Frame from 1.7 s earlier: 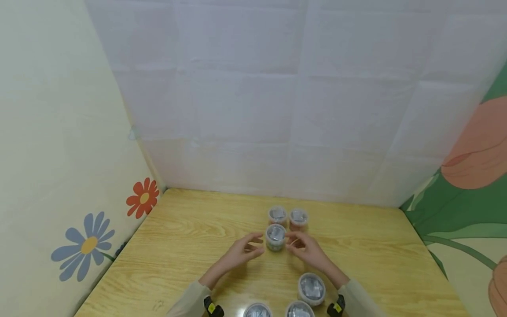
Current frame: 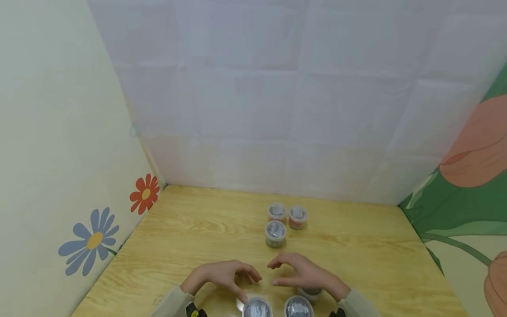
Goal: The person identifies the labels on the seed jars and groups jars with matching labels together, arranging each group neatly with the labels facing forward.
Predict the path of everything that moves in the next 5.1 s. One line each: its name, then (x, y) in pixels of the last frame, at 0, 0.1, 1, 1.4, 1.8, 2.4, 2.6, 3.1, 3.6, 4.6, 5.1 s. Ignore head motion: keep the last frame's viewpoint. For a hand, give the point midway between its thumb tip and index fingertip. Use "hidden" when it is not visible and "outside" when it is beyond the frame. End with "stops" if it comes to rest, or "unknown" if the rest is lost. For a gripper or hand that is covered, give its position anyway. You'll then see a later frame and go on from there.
seed jar with red label: (257, 309) (257, 309) (257, 309) (256, 309) (259, 309) (259, 306) (260, 303) (261, 302) (262, 302) (267, 282) (270, 271)
left hand: (245, 289) (245, 291) (241, 303) (241, 308) (242, 308) (242, 304) (243, 298) (244, 295) (246, 296) (252, 277) (258, 269)
right hand: (263, 274) (262, 276) (258, 294) (257, 299) (258, 306) (258, 304) (258, 300) (258, 297) (258, 299) (264, 277) (268, 267)

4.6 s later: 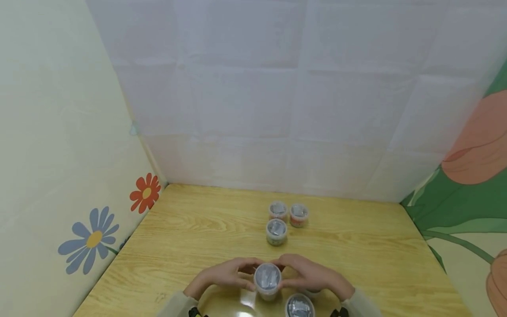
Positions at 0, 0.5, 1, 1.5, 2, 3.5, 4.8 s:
seed jar with red label: (268, 281) (271, 270) (274, 260) (275, 253) (278, 246) (281, 238) (279, 238)
left hand: (253, 276) (259, 268) (261, 258) (263, 251) (263, 245) (266, 236) (265, 232)
right hand: (265, 276) (269, 266) (271, 255) (272, 251) (275, 243) (280, 236) (278, 238)

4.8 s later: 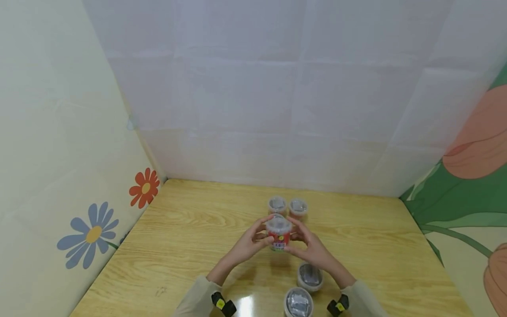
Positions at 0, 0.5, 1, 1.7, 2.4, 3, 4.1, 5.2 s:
seed jar with red label: (279, 233) (277, 234) (276, 238) (276, 246) (275, 250) stops
left hand: (264, 227) (263, 228) (263, 237) (263, 246) (263, 249) (261, 248) (273, 251) (281, 260)
right hand: (277, 233) (275, 232) (275, 237) (273, 245) (271, 249) (273, 247) (284, 252) (292, 261)

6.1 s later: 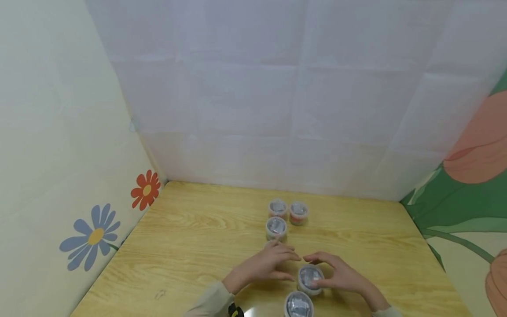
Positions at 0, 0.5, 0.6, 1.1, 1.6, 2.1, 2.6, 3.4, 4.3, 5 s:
seed jar with teal label: (311, 280) (311, 280) (311, 280) (310, 279) (308, 279) (306, 276) (302, 271) (298, 263) (291, 259) (289, 251)
left hand: (288, 271) (289, 276) (290, 276) (292, 276) (292, 276) (290, 272) (286, 267) (282, 260) (281, 257) (277, 246)
right hand: (300, 270) (302, 273) (303, 272) (302, 277) (302, 276) (299, 272) (295, 266) (291, 257) (286, 250) (284, 247)

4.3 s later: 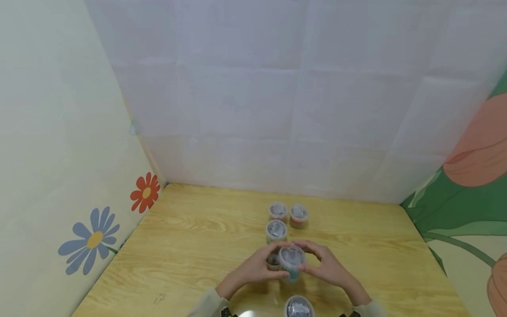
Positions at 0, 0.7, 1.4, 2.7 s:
seed jar with teal label: (292, 262) (290, 254) (289, 249) (291, 243)
left hand: (281, 260) (278, 249) (278, 248) (271, 235)
right hand: (287, 253) (284, 250) (288, 244) (291, 239)

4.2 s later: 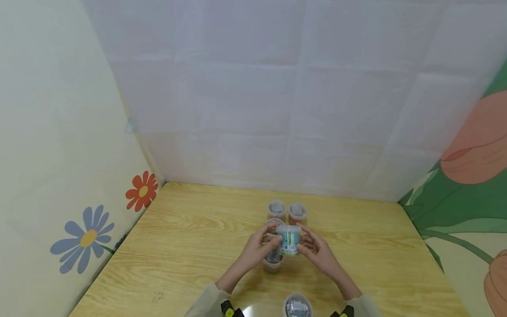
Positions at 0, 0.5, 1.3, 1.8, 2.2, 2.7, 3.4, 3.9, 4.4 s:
seed jar with teal label: (289, 240) (291, 238) (295, 236) (299, 233) stops
left hand: (271, 231) (275, 230) (281, 232) (284, 231) (286, 231) stops

